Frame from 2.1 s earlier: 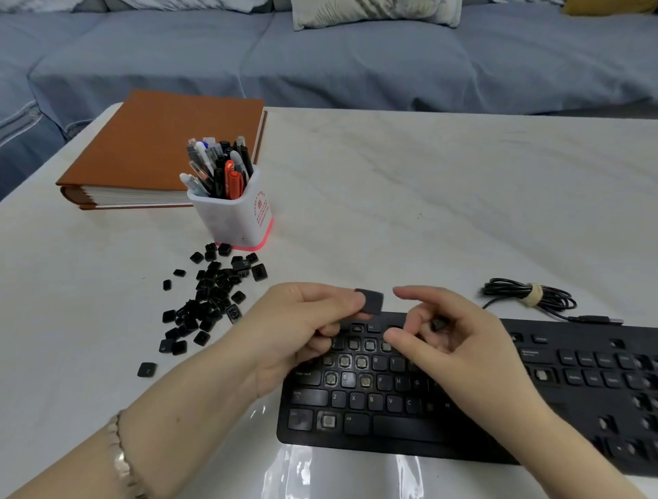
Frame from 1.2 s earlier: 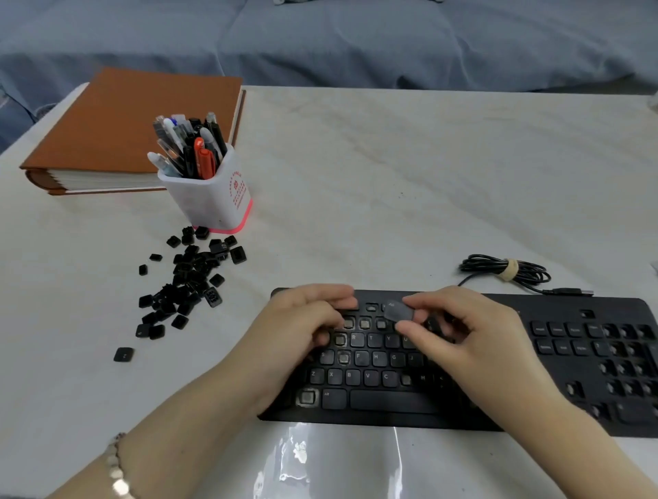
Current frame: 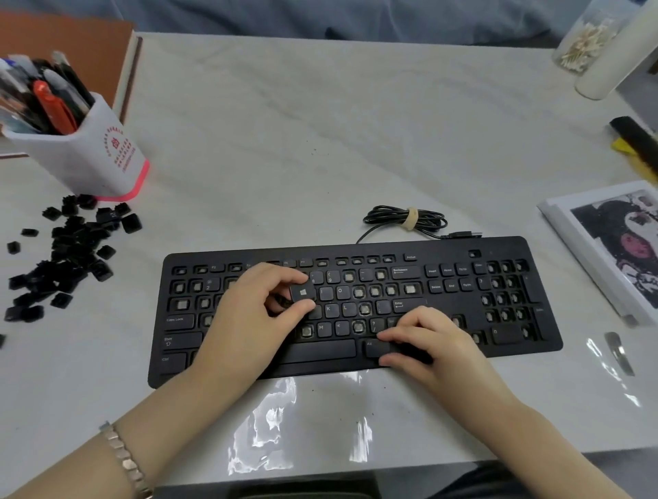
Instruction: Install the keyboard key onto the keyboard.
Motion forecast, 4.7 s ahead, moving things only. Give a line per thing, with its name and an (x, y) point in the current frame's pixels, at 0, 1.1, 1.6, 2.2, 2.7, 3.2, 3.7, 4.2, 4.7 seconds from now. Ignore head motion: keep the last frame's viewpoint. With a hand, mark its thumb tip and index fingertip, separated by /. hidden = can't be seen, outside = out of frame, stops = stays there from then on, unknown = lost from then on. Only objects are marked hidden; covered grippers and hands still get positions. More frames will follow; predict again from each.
black Alt keycap: (376, 349) (367, 344) (362, 345) (356, 346) (356, 346) (356, 346) hidden hidden hidden
black Windows keycap: (302, 292) (314, 321) (277, 318) (212, 359) (210, 360) (209, 360) (206, 359) hidden hidden
black letter keycap: hidden hidden hidden hidden hidden hidden hidden (273, 283) (301, 297)
left hand: (312, 302)/(316, 281) (322, 335)/(322, 305) (233, 316)/(240, 279) (170, 339)/(163, 301) (168, 340)/(161, 301) (211, 349)/(166, 300) (205, 341)/(169, 288) (222, 310)/(209, 275) (239, 313)/(223, 274)
right hand: (380, 358)/(373, 337) (361, 332)/(355, 325) (269, 333)/(268, 308) (205, 367)/(205, 344) (205, 366)/(205, 349) (215, 333)/(202, 311) (243, 302)/(230, 309) (262, 306)/(256, 263) (287, 315)/(283, 280)

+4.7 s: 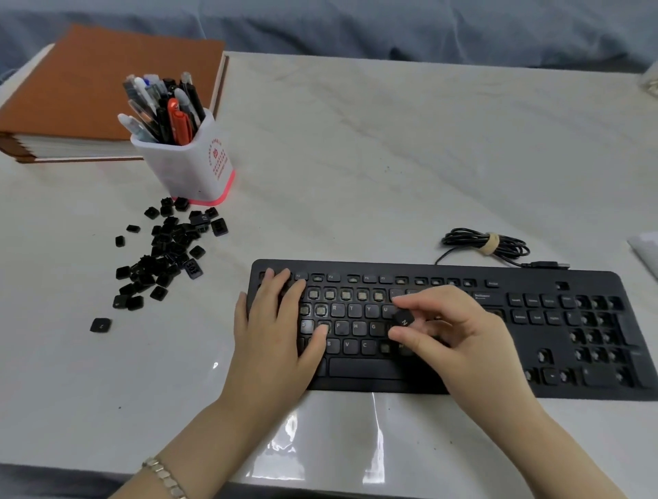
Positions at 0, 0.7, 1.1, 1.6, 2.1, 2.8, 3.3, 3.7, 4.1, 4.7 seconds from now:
black letter keycap: (403, 317) (398, 346) (387, 347) (437, 329) (427, 335) (384, 347) (386, 347) (386, 347) (383, 327) (383, 327)
left hand: (322, 324)/(303, 283) (343, 336)/(339, 295) (342, 336)/(339, 294) (342, 335)/(339, 293) (343, 336)/(338, 295) (344, 337)/(338, 294) (344, 336)/(338, 293) (343, 335)/(339, 293) (340, 338)/(338, 294) (281, 315)/(257, 266)
right hand: (385, 333)/(388, 298) (386, 357)/(383, 343) (377, 353)/(372, 333) (415, 341)/(422, 323) (404, 349)/(409, 329) (375, 358)/(377, 342) (376, 354)/(378, 341) (387, 347)/(388, 333) (377, 393)/(383, 311) (377, 397)/(370, 256)

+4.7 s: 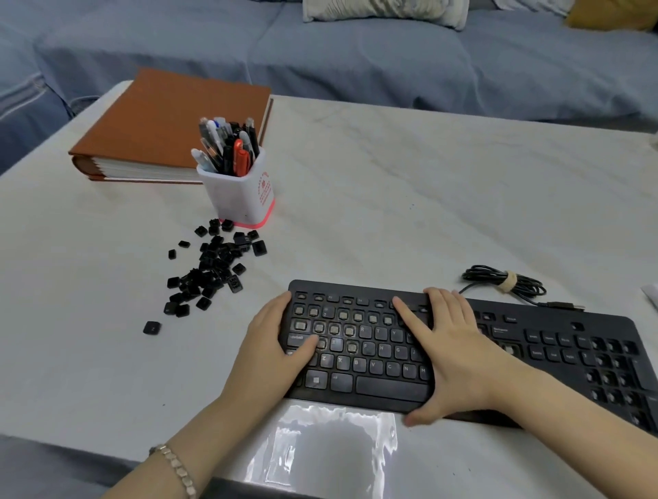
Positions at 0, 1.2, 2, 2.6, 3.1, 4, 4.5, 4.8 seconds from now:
black keyboard: (468, 357) (439, 322) stops
black Ctrl keycap: (259, 248) (259, 248) (326, 243) (433, 304) (503, 348) (497, 362) stops
wide black keycap: hidden hidden (272, 255) (365, 304) (392, 340) (401, 347) (426, 344) (450, 340)
left hand: (314, 333)/(295, 286) (224, 272)/(232, 262) (275, 264)/(273, 250) (366, 316)/(362, 278) (399, 352)/(408, 328) (403, 359)/(415, 334) (427, 357)/(444, 333) (444, 352)/(464, 326)
right hand: (400, 418)/(399, 284) (264, 250)/(260, 236) (326, 252)/(319, 233) (421, 316)/(423, 291) (495, 360)/(493, 341) (503, 359)/(497, 354) (508, 374)/(498, 352) (489, 346)/(480, 334)

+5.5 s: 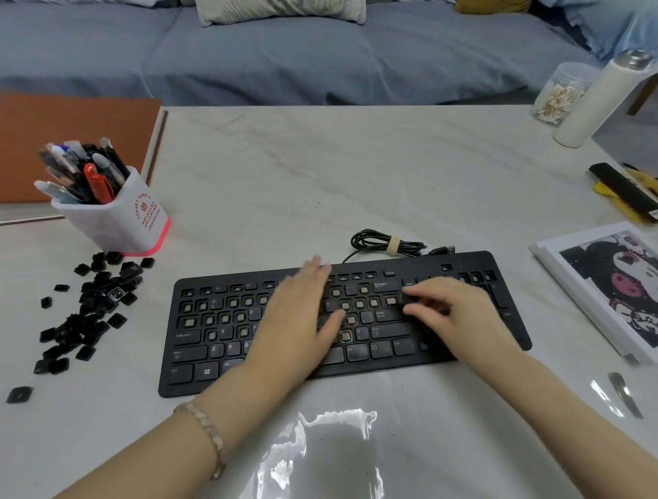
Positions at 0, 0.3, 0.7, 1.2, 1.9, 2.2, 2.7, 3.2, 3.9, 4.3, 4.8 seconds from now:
wide black keycap: (407, 298) (399, 289) (392, 300) stops
black arrow keycap: hidden hidden hidden hidden hidden hidden hidden (51, 346) (67, 320) (194, 322) (400, 319)
left hand: (348, 303)/(333, 258) (326, 299)/(305, 272) (323, 300)/(305, 273) (323, 300)/(304, 273) (106, 347)/(101, 335) (68, 355)/(62, 342) (48, 369)/(58, 359) (56, 347)/(51, 347) (71, 332)/(60, 310) (194, 337)/(194, 316) (355, 332)/(368, 319)
right hand: (403, 308)/(398, 291) (396, 292)/(392, 280) (393, 301)/(384, 290) (388, 307)/(391, 300) (223, 316)/(218, 317) (121, 333)/(114, 315) (94, 336)/(95, 327) (123, 320)/(124, 309) (119, 296)/(106, 303) (191, 333)/(180, 319) (388, 329)/(386, 313)

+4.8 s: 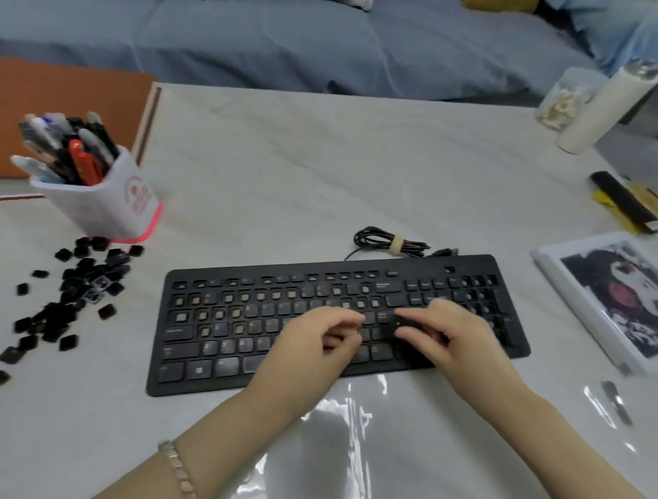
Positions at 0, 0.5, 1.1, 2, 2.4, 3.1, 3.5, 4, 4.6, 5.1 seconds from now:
black arrow keycap: (403, 322) (438, 330) stops
small black keycap: hidden hidden hidden hidden (456, 331) (445, 337) (462, 348) (519, 336) (506, 334) (500, 339)
left hand: (356, 334)/(371, 321) (404, 357)/(392, 310) stops
right hand: (391, 333)/(389, 315) (440, 341)/(435, 324) (443, 317)/(442, 319) (466, 352)/(446, 316) (447, 332)/(430, 307) (423, 351)/(442, 325) (447, 351)/(448, 331) (513, 337)/(509, 317) (503, 342)/(503, 326) (501, 346)/(496, 317)

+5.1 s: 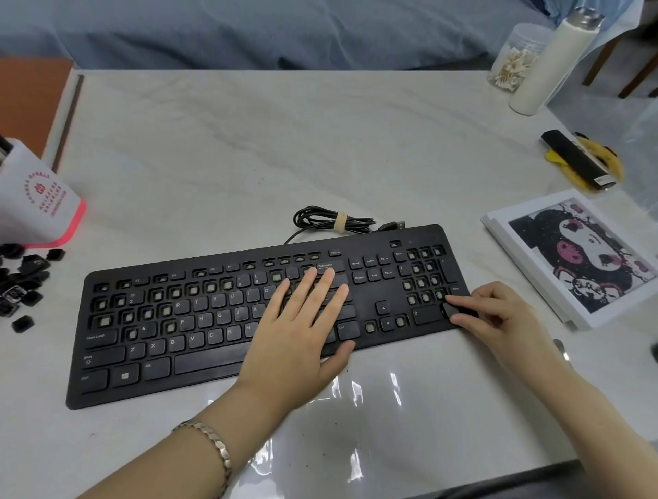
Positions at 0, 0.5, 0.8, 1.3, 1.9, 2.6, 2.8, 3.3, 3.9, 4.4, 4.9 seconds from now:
small black keycap: (450, 309) (449, 310) (449, 309) (452, 311) hidden hidden hidden hidden (432, 311) stops
small black keycap: hidden hidden hidden hidden (417, 304) (421, 320) (427, 319) (398, 321) (298, 311) (326, 295) (286, 314)
left hand: (346, 336)/(336, 290) (347, 338)/(336, 290) (347, 338)/(337, 289) (347, 337)/(337, 288) (346, 339)/(338, 290) (345, 338)/(338, 289) (345, 338)/(337, 289) (315, 333)/(301, 275) (230, 323)/(217, 284) stops
right hand: (449, 315)/(443, 287) (446, 315)/(442, 297) (453, 315)/(444, 300) (450, 329)/(449, 304) (419, 309)/(404, 279) (399, 327)/(394, 295) (412, 328)/(400, 303) (388, 330)/(385, 314) (296, 319)/(297, 312) (321, 303)/(307, 285) (281, 318)/(285, 313)

